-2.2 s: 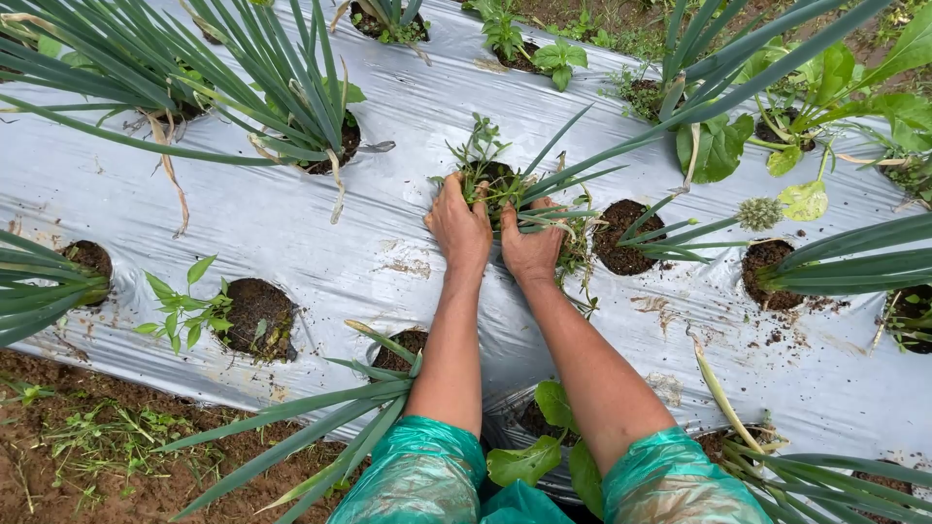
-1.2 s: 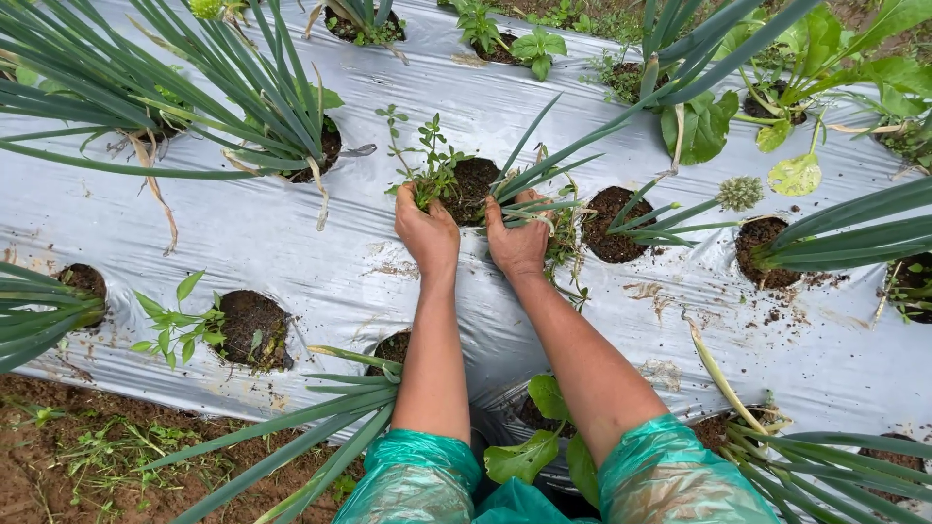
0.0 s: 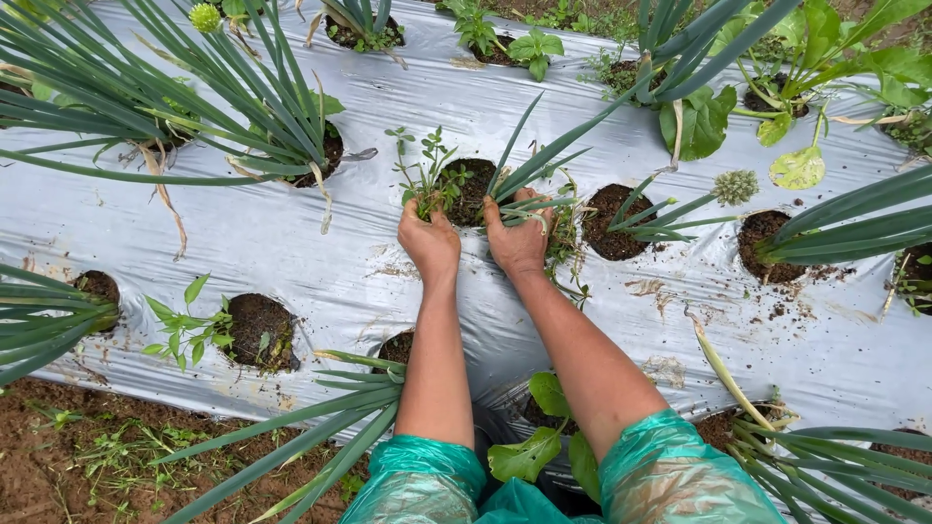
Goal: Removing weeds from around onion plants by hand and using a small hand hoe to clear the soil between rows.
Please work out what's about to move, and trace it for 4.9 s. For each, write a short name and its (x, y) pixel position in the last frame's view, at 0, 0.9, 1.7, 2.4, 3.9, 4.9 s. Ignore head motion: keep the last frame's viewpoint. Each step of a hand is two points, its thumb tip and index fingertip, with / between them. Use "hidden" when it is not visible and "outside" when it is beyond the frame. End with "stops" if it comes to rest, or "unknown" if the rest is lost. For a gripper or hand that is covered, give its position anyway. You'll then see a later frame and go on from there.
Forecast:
bunch of leafy weeds: (428, 180) (453, 229) (474, 226) (566, 221) (532, 220) (614, 221)
left hand: (431, 205)/(425, 196) (481, 246)/(471, 244) (484, 246)/(477, 244) (565, 274)/(557, 254) (548, 263)/(522, 222) (521, 241)/(524, 232)
right hand: (484, 200)/(508, 186) (557, 199)/(544, 170) (524, 273)/(516, 265) (564, 250)/(577, 238) (519, 271)/(537, 223) (610, 240)/(609, 233)

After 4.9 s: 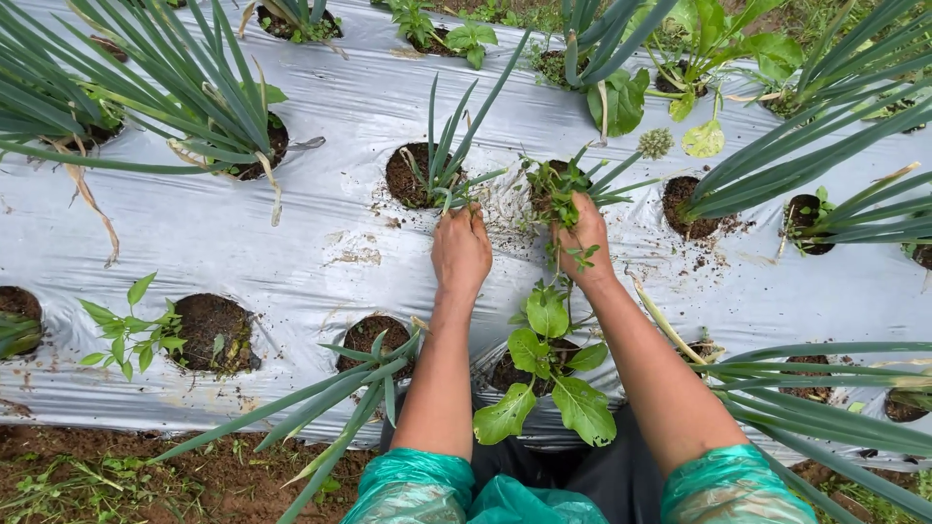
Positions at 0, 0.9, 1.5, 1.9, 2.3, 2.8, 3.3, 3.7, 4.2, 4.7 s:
bunch of leafy weeds: (558, 195) (541, 194) (540, 210) (557, 208) (546, 209) (536, 230) (671, 226) (628, 269) (638, 259) (621, 284)
left hand: (475, 219)/(478, 212) (485, 228)/(491, 216) (519, 252)/(517, 223) (527, 239)/(522, 210) (470, 239)/(475, 233) (509, 230)/(518, 214) (522, 252)/(517, 243) (536, 293)/(542, 284) (551, 288)/(549, 278) (551, 347)/(540, 350)
right hand: (556, 213)/(554, 206) (537, 216)/(551, 190) (509, 210)/(527, 219) (555, 226)/(551, 215) (553, 221)/(543, 214) (514, 234)/(514, 224) (650, 234)/(663, 221) (617, 280)/(619, 259) (617, 278)/(620, 270) (598, 307)/(604, 300)

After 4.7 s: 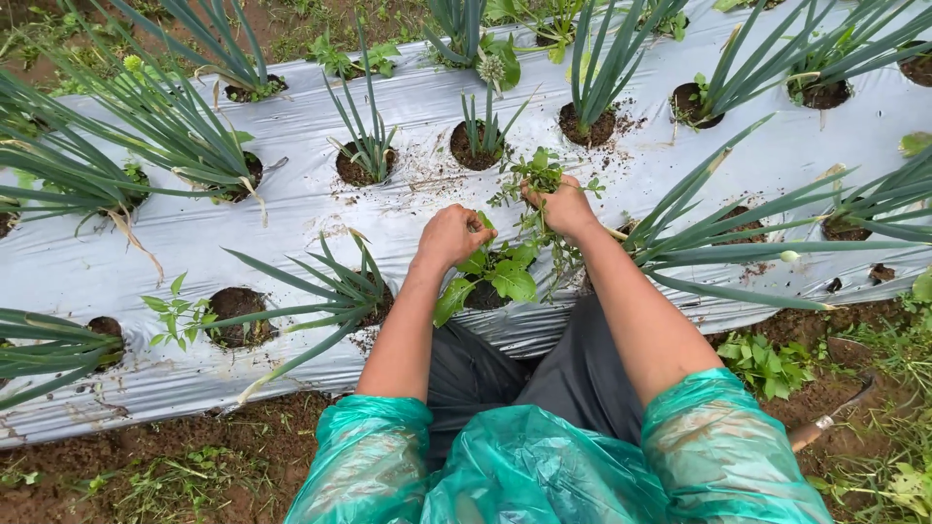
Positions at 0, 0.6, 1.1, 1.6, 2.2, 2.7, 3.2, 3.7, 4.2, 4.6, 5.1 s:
bunch of leafy weeds: (536, 180) (513, 199) (510, 196) (542, 172) (787, 127) outside outside outside outside (837, 355) (786, 359)
left hand: (488, 238)/(481, 244) (477, 258)/(471, 261) (479, 212)/(477, 223) (512, 166)/(518, 178) (758, 122)/(749, 130) outside outside outside (862, 348)/(849, 335) (851, 331)/(842, 332) (832, 339)/(816, 339)
right hand: (522, 203)/(531, 200) (514, 220)/(517, 222) (500, 211)/(512, 217) (525, 180)/(520, 183) (742, 143)/(768, 136) outside outside outside (919, 346)/(920, 352) (843, 365)/(863, 367) (803, 372)/(804, 364)

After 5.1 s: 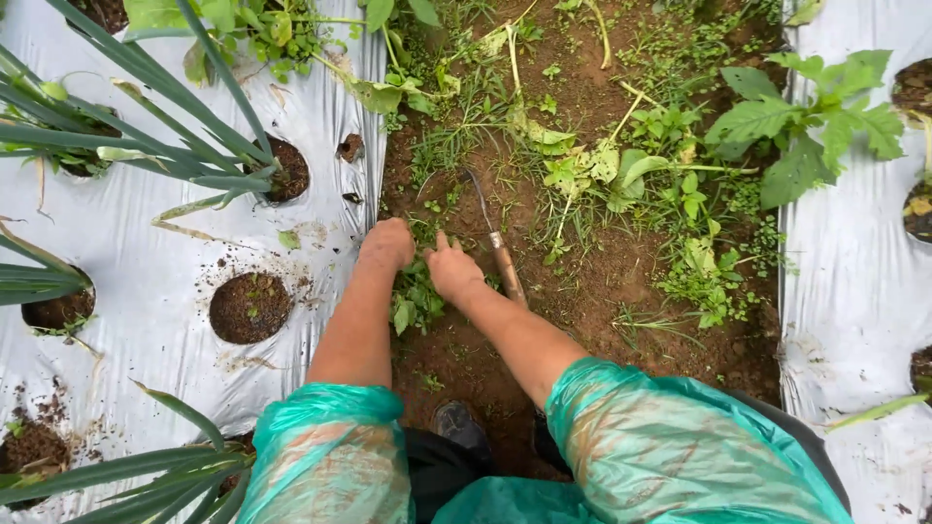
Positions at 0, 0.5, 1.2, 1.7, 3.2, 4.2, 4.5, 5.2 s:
small hand hoe with wooden handle: (495, 239) (495, 239) (495, 239) (495, 239) (479, 232) (699, 316) (678, 323) (695, 297)
small tuft of grass: (641, 323) (641, 323) (641, 323) (641, 323) (641, 323) (641, 323) (641, 323) (623, 308)
left hand: (403, 237)/(402, 245) (414, 260)/(412, 253) (458, 228)/(469, 224) (572, 232)/(578, 230) (481, 184)/(481, 183) (635, 291)/(634, 287) (605, 322)/(605, 307) (602, 313)/(602, 308)
right hand: (432, 268)/(429, 255) (428, 286)/(422, 269) (427, 292)/(434, 279) (515, 298)/(521, 275) (489, 266)/(498, 254) (697, 327)/(705, 325) (677, 335)/(682, 332) (707, 307)/(699, 298)

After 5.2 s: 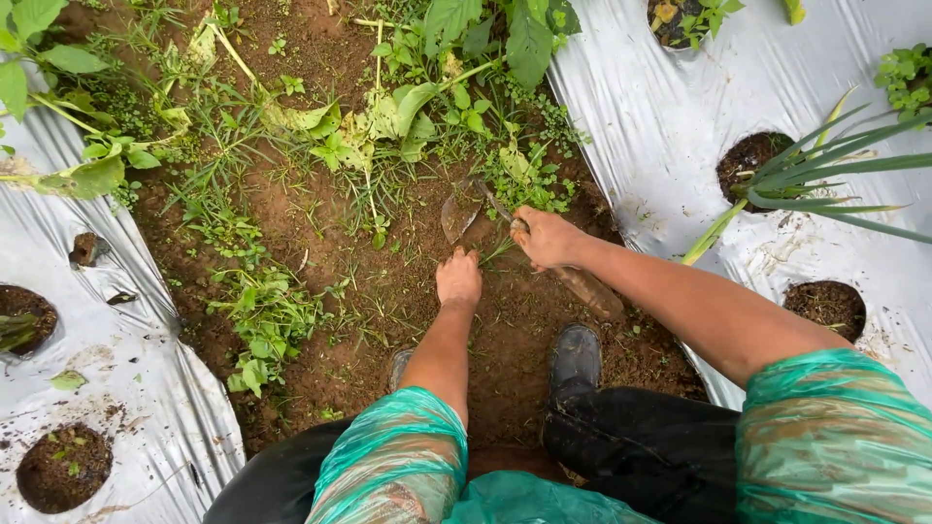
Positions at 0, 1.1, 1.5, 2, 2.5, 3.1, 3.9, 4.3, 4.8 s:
small hand hoe with wooden handle: (520, 226) (551, 207) (560, 201) (563, 198) (562, 185) (560, 194) (574, 197) (589, 164) (596, 151)
small tuft of grass: (489, 255) (466, 215) (495, 220) (507, 208) (503, 220) (506, 223) (520, 209) (510, 220) (503, 225)
left hand: (474, 269)/(475, 263) (476, 248)/(465, 236) (499, 239)/(474, 221) (504, 228)/(495, 213) (498, 231)/(495, 216) (504, 227)/(497, 214) (505, 215)/(511, 207) (511, 227)/(505, 216) (500, 229)/(498, 224)
right hand: (523, 237)/(520, 226) (552, 216)/(546, 188) (566, 222)/(553, 189) (567, 217)/(556, 190) (563, 208)/(556, 174) (567, 217)/(555, 189) (570, 213)/(559, 186) (575, 193)/(564, 159) (576, 179)/(571, 147)

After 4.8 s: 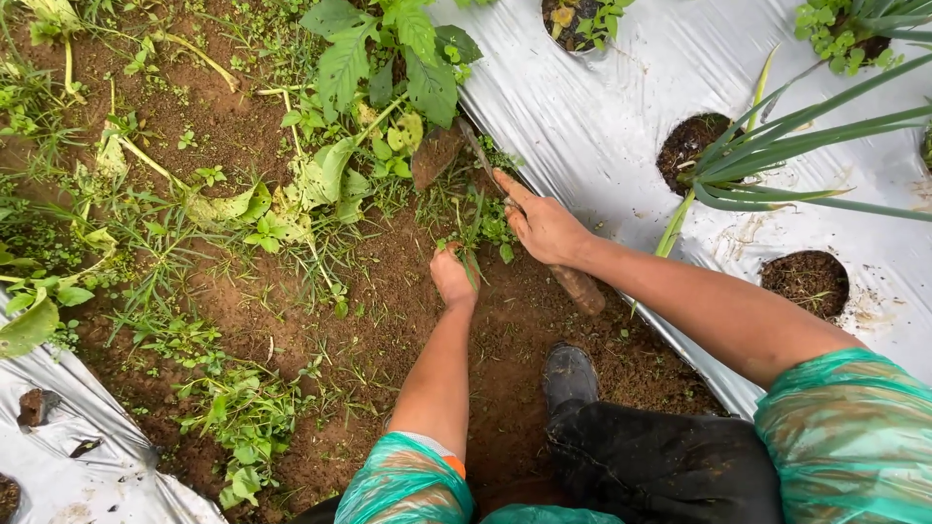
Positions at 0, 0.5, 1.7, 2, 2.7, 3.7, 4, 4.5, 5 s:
small hand hoe with wooden handle: (508, 199) (518, 215) (526, 228) (528, 246) (521, 249) (514, 223) (512, 263) (510, 262) (510, 231)
small tuft of grass: (465, 253) (465, 251) (467, 247) (480, 240) (455, 251) (439, 263) (443, 264) (447, 271) (482, 279)
left hand: (463, 257)/(461, 251) (464, 254)/(463, 252) (470, 253)/(466, 246) (485, 256)/(466, 222) (470, 253)/(455, 252) (456, 268)/(447, 273) (461, 270)/(453, 276) (465, 276)/(457, 280) (484, 294)/(477, 282)
right hand: (510, 211)/(499, 176) (518, 222)/(503, 191) (530, 237)/(515, 205) (534, 252)/(514, 229) (526, 253)/(508, 232) (515, 230)/(507, 197) (520, 270)/(501, 246) (517, 271)/(496, 245) (513, 240)/(501, 204)

